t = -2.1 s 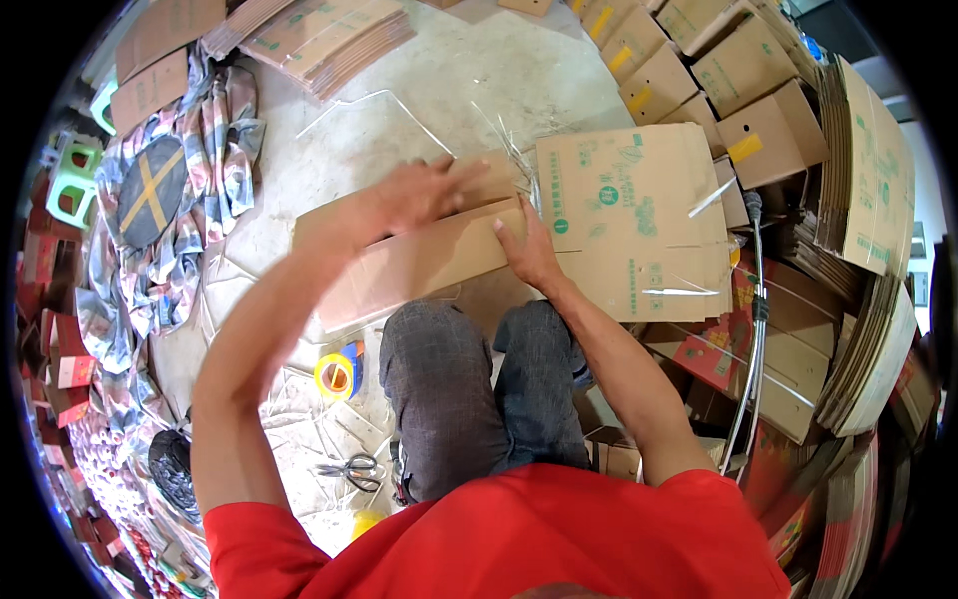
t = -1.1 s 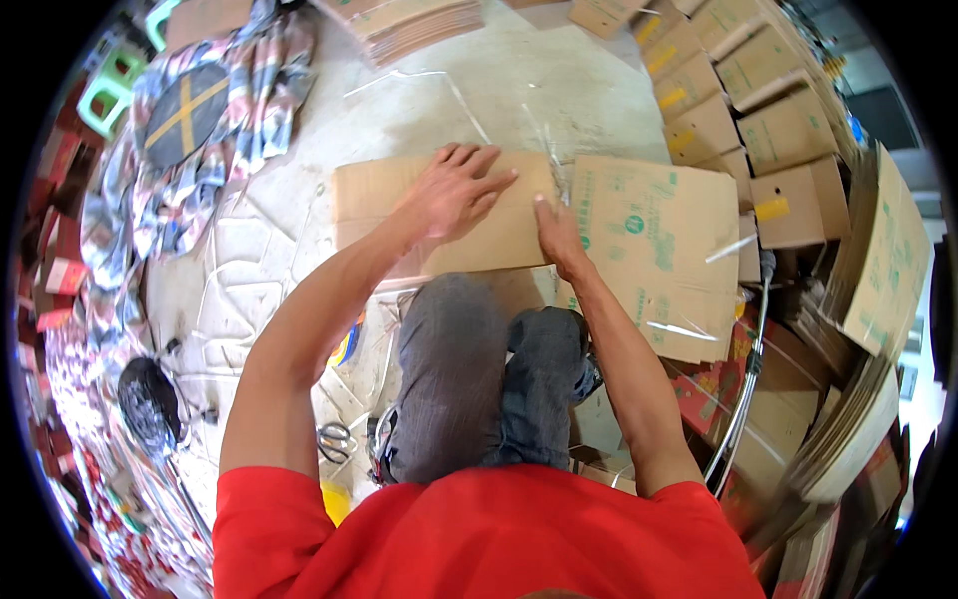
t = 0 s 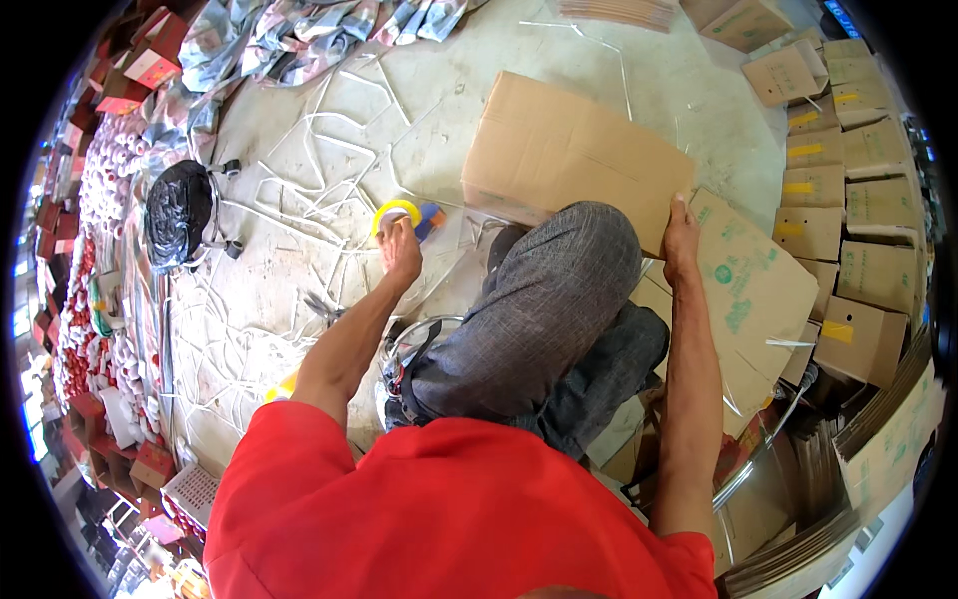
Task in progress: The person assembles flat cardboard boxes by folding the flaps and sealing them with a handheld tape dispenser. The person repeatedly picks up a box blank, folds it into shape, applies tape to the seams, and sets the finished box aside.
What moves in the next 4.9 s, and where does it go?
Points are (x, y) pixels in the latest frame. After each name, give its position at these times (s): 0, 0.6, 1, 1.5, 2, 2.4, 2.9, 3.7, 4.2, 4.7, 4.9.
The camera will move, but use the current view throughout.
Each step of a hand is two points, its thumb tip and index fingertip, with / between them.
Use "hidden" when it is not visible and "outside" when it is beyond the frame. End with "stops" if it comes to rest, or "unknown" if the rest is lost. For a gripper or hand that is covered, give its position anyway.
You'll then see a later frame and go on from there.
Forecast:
brown cardboard box with green print: (578, 162) (555, 163) (529, 169) (532, 169) (532, 169) (532, 169) (532, 169) (532, 169) (546, 176) (607, 171) (583, 173)
blue and orange tape dispenser: (407, 222) (598, 145) (642, 148) (661, 157) (663, 158) (670, 157) (656, 162) (654, 174) (648, 178) (636, 176) (625, 176)
left hand: (412, 235)/(405, 219) (577, 181)/(575, 114) (614, 168)/(629, 118) (635, 173)/(649, 128) (636, 173)/(651, 130) (637, 172)/(667, 122) (605, 170)/(664, 157) (616, 177)/(653, 166) (621, 180)/(659, 169) (613, 180)/(659, 170) (604, 179)/(661, 171)
right hand: (679, 193)/(668, 196) (655, 176)/(646, 176) (644, 172)/(640, 172) (685, 157)/(651, 174) (677, 155)/(652, 158) (670, 158)/(654, 175) (724, 217)/(714, 234) (685, 221)/(680, 235) (604, 206)/(594, 213) (675, 157)/(651, 128) (658, 154)/(636, 138)

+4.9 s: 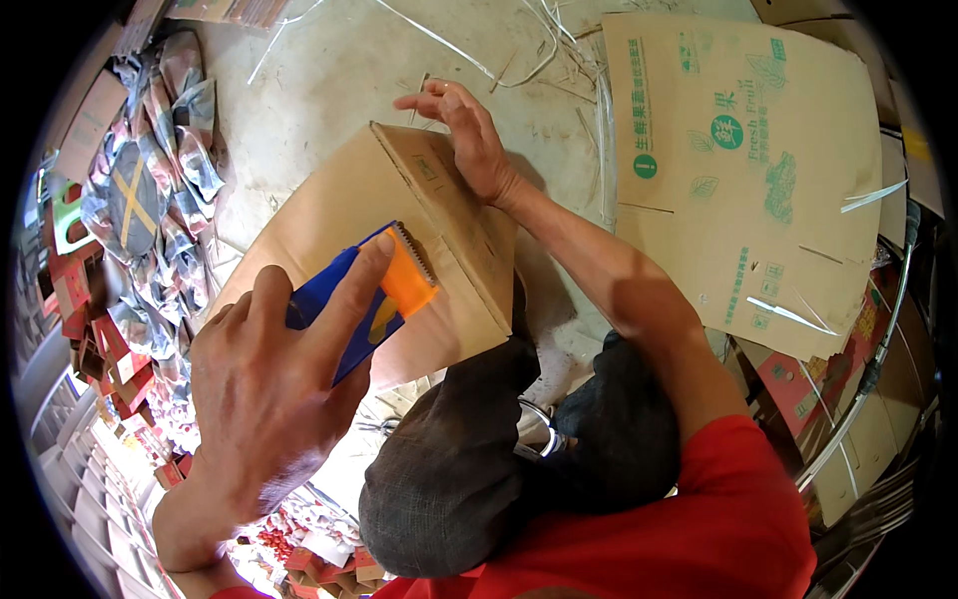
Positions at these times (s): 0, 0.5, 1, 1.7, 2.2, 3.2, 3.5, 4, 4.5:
brown cardboard box with green print: (386, 240) (387, 232) (338, 306) (321, 315) (340, 252) (315, 273) (317, 288) (318, 310) (318, 291)
blue and orange tape dispenser: (364, 299) (365, 294) (355, 316) (253, 370) (311, 337) (224, 468) (209, 437) (298, 306) (259, 344)
left hand: (338, 360)/(384, 244) (343, 348)/(378, 243) (367, 289)/(374, 261) (250, 364)/(252, 343) (331, 342)/(318, 306) (246, 459)/(196, 418) (234, 418)/(188, 368) (296, 285)/(304, 245) (262, 323)/(271, 299)
right hand: (446, 96)/(419, 86) (474, 131)/(473, 125) (464, 172)/(471, 176) (463, 153)/(486, 168) (552, 96)/(552, 112) (461, 71)/(491, 92) (447, 116)/(471, 108) (435, 121)/(466, 111) (451, 114)/(479, 101)

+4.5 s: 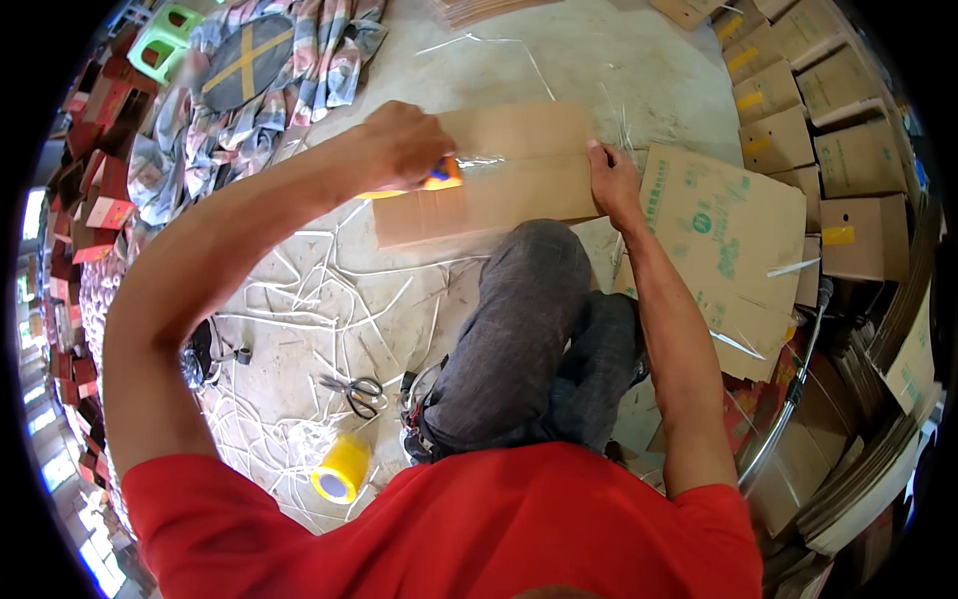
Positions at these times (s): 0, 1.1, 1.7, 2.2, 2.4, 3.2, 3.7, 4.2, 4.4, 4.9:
brown cardboard box with green print: (486, 177) (545, 165) (522, 184) (564, 183) (570, 173) (566, 165) (573, 185) hidden hidden hidden
blue and orange tape dispenser: (431, 175) (404, 196) (361, 217) (374, 287) (377, 299) stops
brown cardboard box with green print: (718, 258) (718, 258) (718, 258) (718, 258) (718, 258) (718, 258) (718, 258) (709, 237) (725, 269) (701, 259)
left hand: (430, 171)/(445, 163) (404, 219)/(424, 174) (399, 235)/(400, 229) (383, 299)/(387, 266) (390, 312)/(384, 280) (447, 125)/(427, 114) (462, 187)/(465, 170) unknown
right hand: (593, 142)/(594, 148) (661, 141)/(645, 151) (622, 138)/(613, 151) (669, 142)/(652, 148) (677, 145)/(660, 151) (679, 150)/(664, 161) (677, 216)/(667, 209) (745, 311)/(769, 310) (744, 336)/(765, 335) (724, 325)/(739, 325)

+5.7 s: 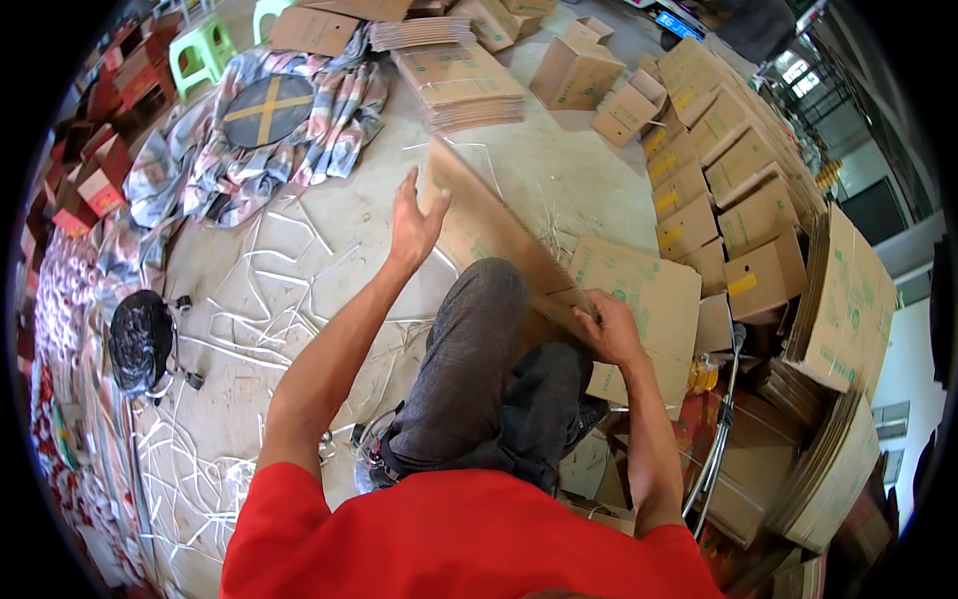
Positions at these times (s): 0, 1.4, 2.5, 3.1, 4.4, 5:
brown cardboard box with green print: (501, 247) (499, 285) (492, 234) (485, 230) (481, 236) (477, 245)
left hand: (446, 198)/(413, 175) (409, 233)/(393, 224) (425, 213)/(416, 205) (482, 260)/(460, 247) (442, 204)/(435, 156) (504, 240)/(523, 225)
right hand: (581, 313)/(585, 301) (599, 299)/(647, 295) (515, 255)/(529, 228) (536, 236)/(531, 228) (525, 264)/(531, 260) (529, 257)/(540, 252)

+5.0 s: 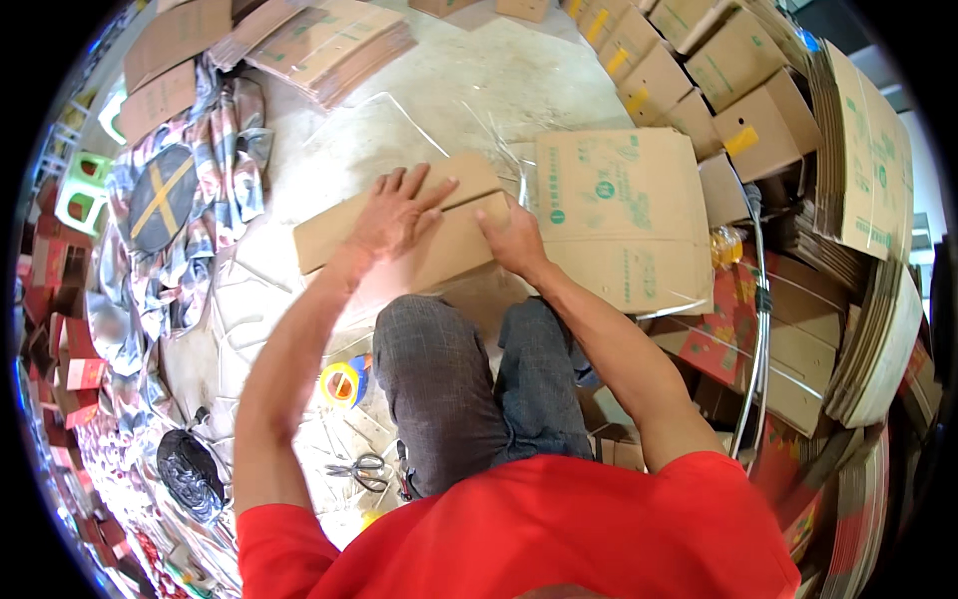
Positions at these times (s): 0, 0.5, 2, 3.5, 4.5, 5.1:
blue and orange tape dispenser: (346, 382) (346, 382) (335, 371) (385, 225) (400, 220) (417, 211)
brown cardboard box with green print: (407, 240) (407, 241) (415, 220) (370, 284) stops
left hand: (437, 212)/(449, 182) (435, 216)/(450, 187) (349, 379)/(331, 377) (400, 245)/(383, 191) (403, 244)/(396, 178) (401, 248)/(419, 194)
right hand: (476, 213)/(488, 195) (478, 215)/(487, 199) (489, 177)/(492, 190) (419, 189)/(427, 216) (428, 194)/(437, 214) (518, 159)/(534, 175)

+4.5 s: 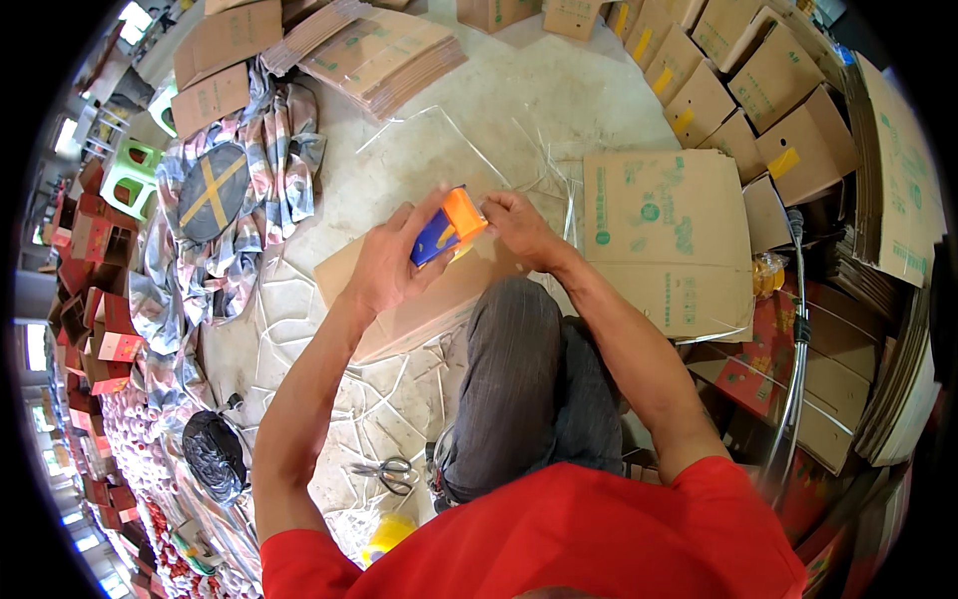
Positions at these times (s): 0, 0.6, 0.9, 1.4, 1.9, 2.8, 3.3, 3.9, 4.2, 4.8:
blue and orange tape dispenser: (448, 229) (471, 205) (481, 200) (485, 205) (488, 207) (483, 210) (487, 203) (465, 218) (458, 240) (391, 279)
brown cardboard box with green print: (412, 288) (412, 288) (412, 288) (412, 288) (412, 288) (435, 267) (419, 293) (416, 275) (424, 285) (419, 278)
left hand: (449, 253)/(446, 188) (447, 256)/(468, 206) (457, 250)/(473, 207) (456, 253)/(472, 214) (455, 251)/(475, 209) (457, 250)/(480, 213) (458, 251)/(476, 211) (465, 232)/(468, 228) (450, 232)/(453, 225) (400, 268)/(411, 259)
right hand: (477, 207)/(484, 227) (567, 179)/(582, 196) (562, 190)/(572, 208) (508, 236)/(510, 251) (508, 224)/(509, 224) (497, 184)/(476, 168) (489, 219)/(490, 214) (498, 241)/(494, 235) (504, 237)/(498, 232) (484, 216)/(499, 235)

